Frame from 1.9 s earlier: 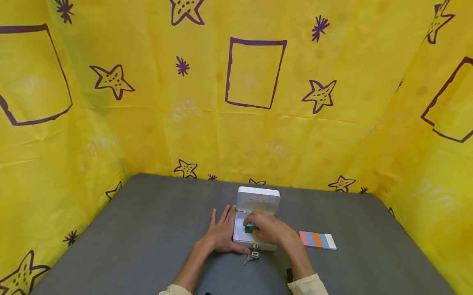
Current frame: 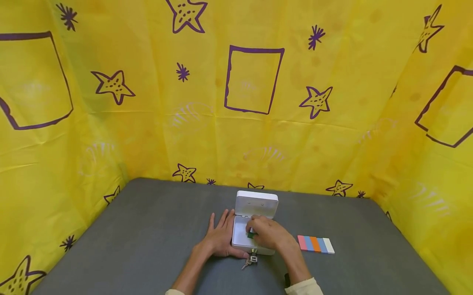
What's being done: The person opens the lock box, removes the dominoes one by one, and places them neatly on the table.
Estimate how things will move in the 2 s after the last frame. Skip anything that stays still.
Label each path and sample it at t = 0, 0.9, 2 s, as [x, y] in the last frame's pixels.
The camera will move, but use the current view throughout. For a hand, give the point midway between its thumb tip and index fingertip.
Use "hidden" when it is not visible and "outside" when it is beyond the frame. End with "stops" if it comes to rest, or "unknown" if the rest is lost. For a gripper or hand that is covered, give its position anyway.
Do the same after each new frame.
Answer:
green domino: [251, 234] [259, 228] [319, 224]
right hand: [249, 237] [255, 226] [318, 222]

